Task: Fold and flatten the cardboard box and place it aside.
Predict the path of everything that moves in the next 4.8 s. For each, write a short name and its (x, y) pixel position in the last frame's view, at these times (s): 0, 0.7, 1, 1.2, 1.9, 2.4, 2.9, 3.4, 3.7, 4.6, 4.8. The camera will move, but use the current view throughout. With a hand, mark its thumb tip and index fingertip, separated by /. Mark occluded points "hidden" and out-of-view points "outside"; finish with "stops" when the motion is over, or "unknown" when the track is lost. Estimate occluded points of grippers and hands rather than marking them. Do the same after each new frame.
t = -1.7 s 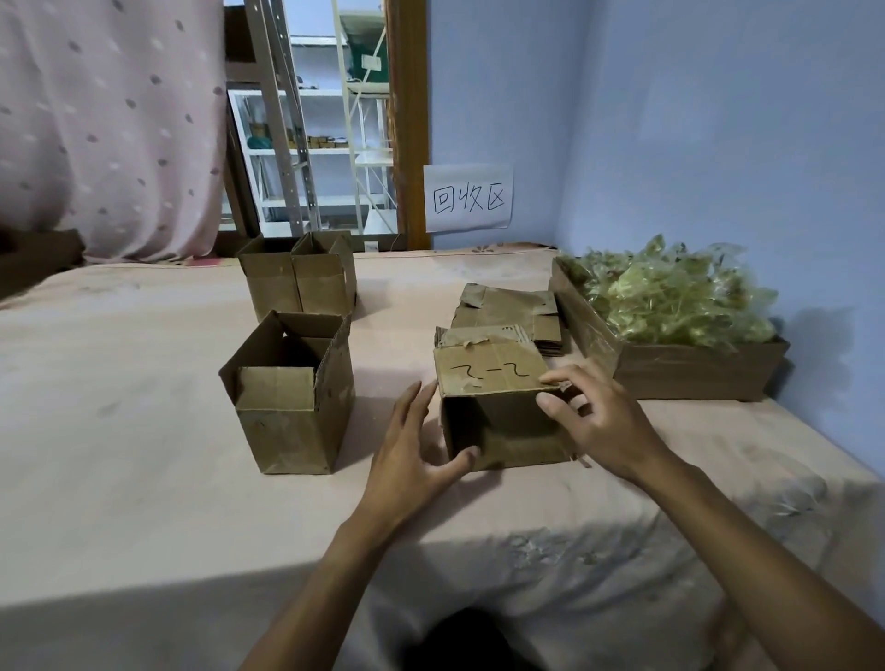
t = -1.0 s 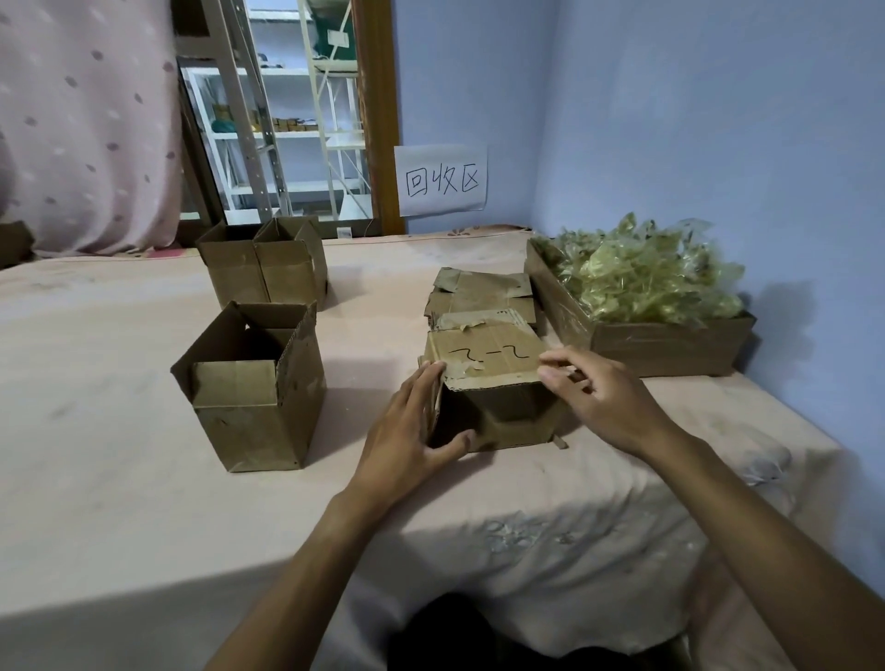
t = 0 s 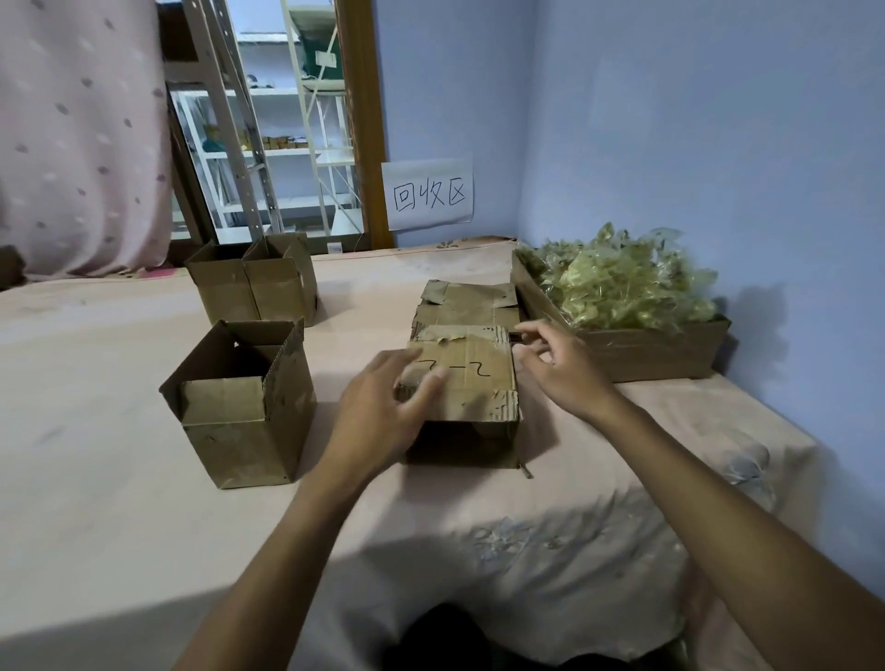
cardboard box marked 2-2: (463, 392) (458, 396) (456, 396) (471, 390) (476, 384) (460, 393) (462, 417) (469, 418) (474, 414) (500, 432) (500, 432)
left hand: (439, 367)/(420, 344) (499, 433)/(493, 402) (456, 429)/(466, 392) (427, 409)/(447, 380) (471, 418)/(453, 353) (511, 443)/(475, 386) (424, 464)/(427, 390) (429, 436)/(424, 379) (437, 447)/(438, 377) (491, 485)/(476, 424) (493, 488)/(475, 430)
right hand: (516, 346)/(512, 333) (514, 359)/(516, 359) (530, 387)/(520, 371) (526, 403)/(519, 376) (534, 363)/(531, 352) (529, 397)/(522, 383) (498, 414)/(501, 404) (489, 395)/(498, 385) (490, 384)/(507, 363) (545, 467)/(545, 454) (540, 446)/(546, 457)

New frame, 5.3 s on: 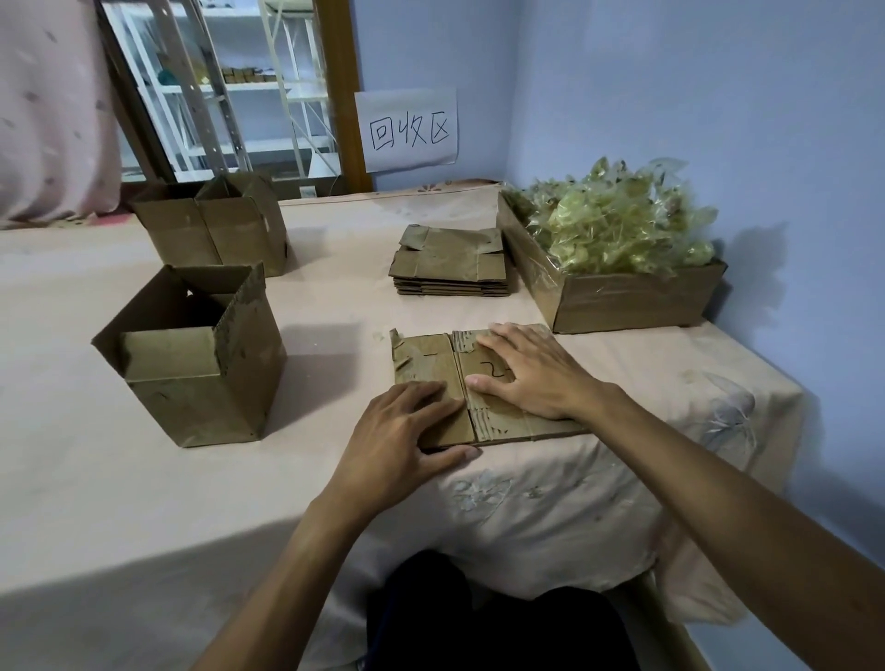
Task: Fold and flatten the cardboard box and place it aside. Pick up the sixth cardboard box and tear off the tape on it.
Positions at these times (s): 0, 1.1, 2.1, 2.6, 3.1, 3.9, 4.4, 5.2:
cardboard box marked 2-2: (473, 387) (436, 423) (447, 214) (445, 246) (441, 252) (432, 242) stops
left hand: (475, 447)/(459, 396) (403, 458)/(391, 409) (429, 244)/(413, 217) (438, 272)/(411, 248) (437, 289)/(408, 250) (426, 295)/(401, 257) (389, 416)/(358, 350) (257, 467)/(188, 403)
right hand: (470, 378)/(478, 334) (493, 450)/(503, 404) (475, 237)/(486, 203) (473, 269)/(485, 257) (463, 262)/(484, 250) (467, 271)/(501, 260) (438, 311)/(456, 284) (279, 351)/(282, 296)

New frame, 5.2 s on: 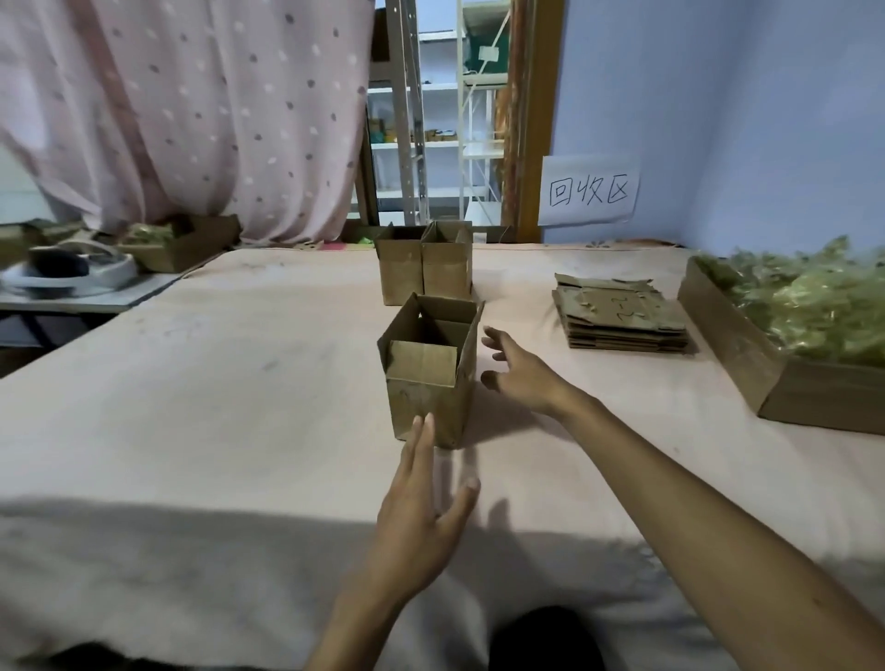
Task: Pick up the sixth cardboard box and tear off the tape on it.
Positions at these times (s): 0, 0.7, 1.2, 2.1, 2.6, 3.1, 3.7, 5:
small cardboard box with torn flaps: (430, 369) (490, 360) (590, 367) (647, 411) (649, 418) (648, 422) (658, 427) (718, 449)
strip of clear tape: hidden hidden hidden (670, 419) (672, 421) (671, 425) (682, 435) hidden
left hand: (475, 473)/(428, 405) (492, 463)/(448, 391) (583, 472)/(533, 384) (680, 480)/(662, 355) (687, 489)/(675, 366) (676, 484)/(666, 365) (695, 492)/(684, 372) (755, 527)/(766, 401)
right hand: (483, 377)/(489, 330) (556, 379)/(546, 340) (619, 422)/(658, 342) (699, 410)/(699, 395) (720, 409)/(704, 378) (705, 399)/(713, 391) (718, 408)/(727, 395) (806, 446)/(785, 427)

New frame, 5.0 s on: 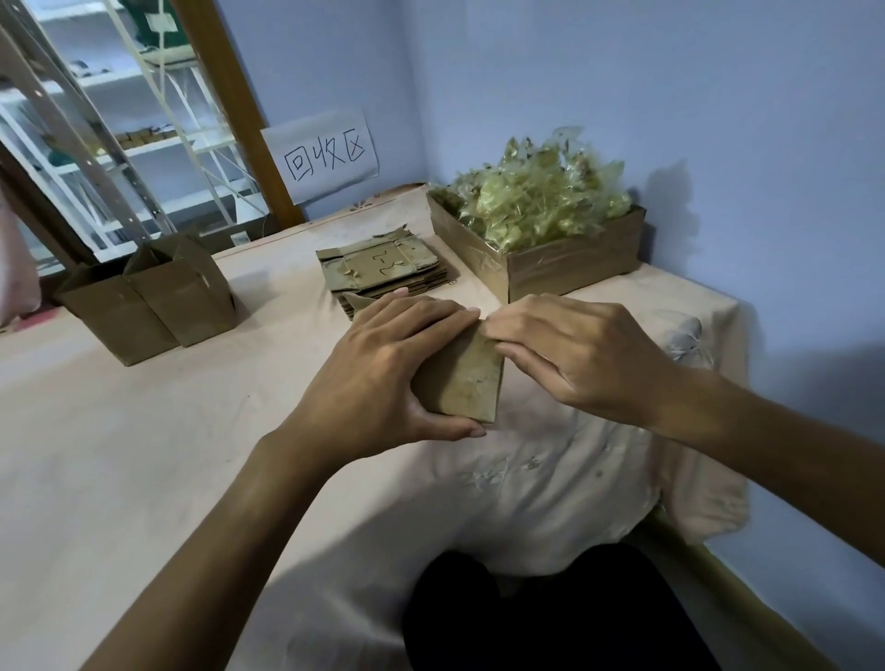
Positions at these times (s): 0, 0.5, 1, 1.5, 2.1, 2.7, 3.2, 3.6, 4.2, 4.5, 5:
small cardboard box with torn flaps: (454, 371) (455, 372) (456, 374) (453, 373) (449, 364) (442, 356) (440, 361) (423, 363) (410, 365) stops
strip of clear tape: hidden hidden hidden hidden hidden hidden hidden (486, 363) (482, 336) (479, 323) (487, 302)
left hand: (492, 427)/(471, 310) (491, 428)/(473, 313) (494, 421)/(473, 308) (495, 428)/(473, 310) (488, 413)/(462, 303) (486, 398)/(452, 295) (478, 415)/(451, 298) (462, 402)/(438, 291) (441, 397)/(423, 284) (436, 393)/(419, 281) (435, 384)/(418, 282)
right hand: (504, 337)/(490, 327) (514, 339)/(510, 328) (505, 346)/(487, 323) (482, 355)/(502, 361) (502, 346)/(483, 330) (495, 374)/(486, 355) (486, 377)/(492, 379) (497, 377)/(498, 379) (491, 360)/(508, 357) (498, 337)/(513, 334) (523, 314)/(527, 299)

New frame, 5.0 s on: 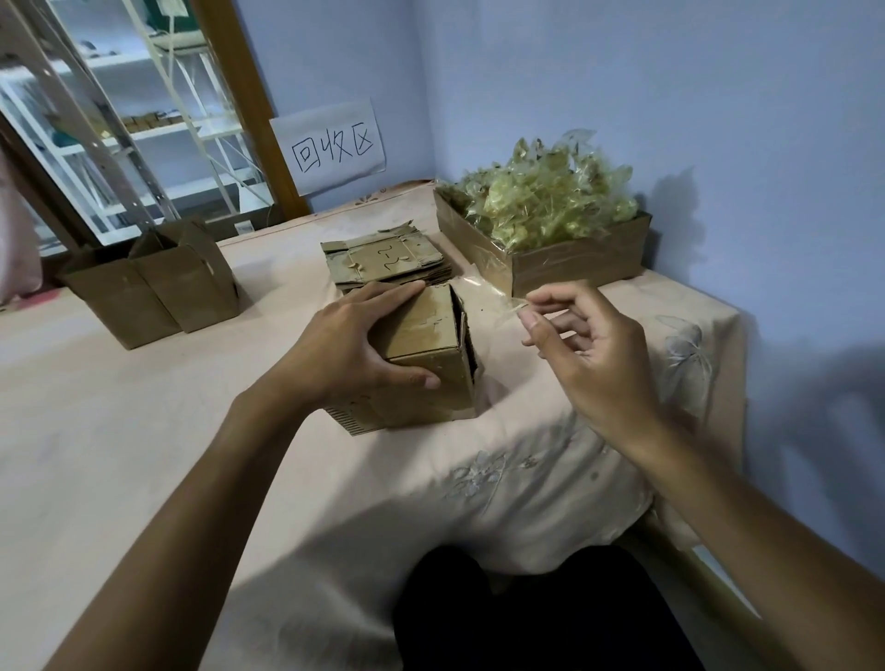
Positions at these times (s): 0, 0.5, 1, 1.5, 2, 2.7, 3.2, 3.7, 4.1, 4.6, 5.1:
small cardboard box with torn flaps: (412, 358) (414, 358) (412, 360) (414, 360) (417, 357) (384, 341) (343, 352) (294, 377) (277, 340) (274, 314) (275, 323)
strip of clear tape: (494, 300) (492, 294) (477, 299) (468, 304) (469, 319) (432, 342) (367, 312) (285, 338) (283, 291) (270, 263) (276, 289)
left hand: (438, 379)/(425, 277) (438, 384)/(424, 281) (439, 384)/(425, 281) (440, 398)/(422, 291) (436, 408)/(428, 293) (386, 394)/(356, 291) (360, 408)/(299, 314) (307, 424)/(235, 348) (279, 369)/(217, 301) (268, 328)/(222, 279) (231, 306)/(219, 293)
right hand: (529, 313)/(533, 298) (480, 313)/(524, 271) (494, 293)/(465, 265) (456, 295)/(467, 303) (483, 297)/(464, 309) (447, 325)/(449, 316) (383, 316)/(395, 280) (281, 345)/(290, 328) (283, 284)/(275, 283) (281, 266)/(272, 267) (282, 286)/(285, 264)

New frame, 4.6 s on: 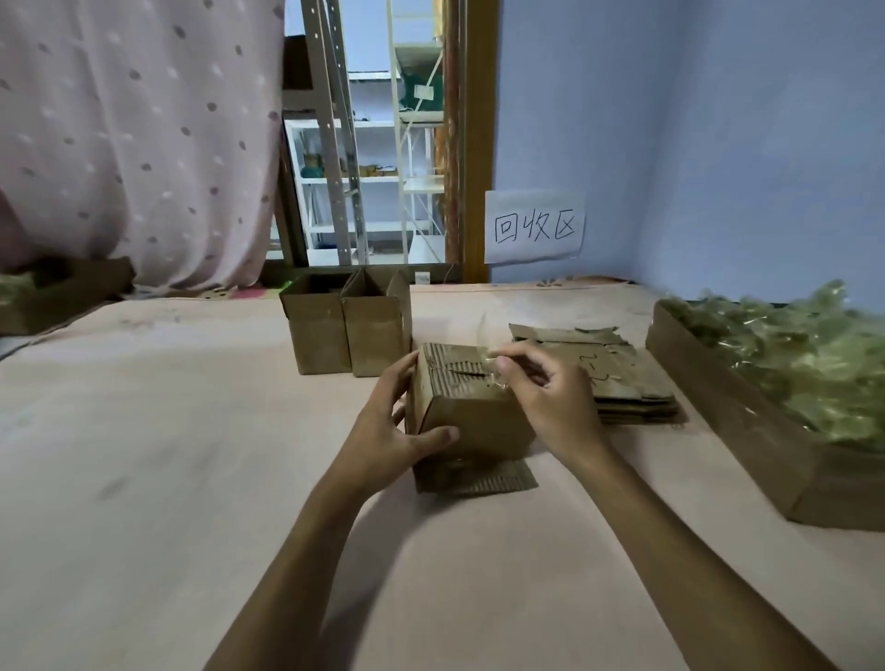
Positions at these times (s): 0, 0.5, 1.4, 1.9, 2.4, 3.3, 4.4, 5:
small cardboard box with torn flaps: (470, 412) (465, 421) (469, 423) (471, 423) (472, 423) (463, 423) (445, 425) (451, 429)
strip of clear tape: (488, 353) (487, 388) (500, 383) (515, 386) (528, 386) (508, 386) (488, 375) (494, 378)
left hand: (462, 429)/(428, 351) (430, 388)/(418, 364) (427, 386)/(416, 366) (428, 386)/(418, 367) (430, 385)/(418, 367) (417, 378)/(417, 359) (433, 390)/(434, 375) (441, 396)/(442, 381)
right hand: (499, 360)/(489, 358) (495, 385)/(510, 363) (514, 387)/(508, 391) (536, 380)/(521, 379) (513, 392)/(532, 379) (523, 383)/(521, 370) (473, 425)/(463, 391) (478, 429)/(478, 403)

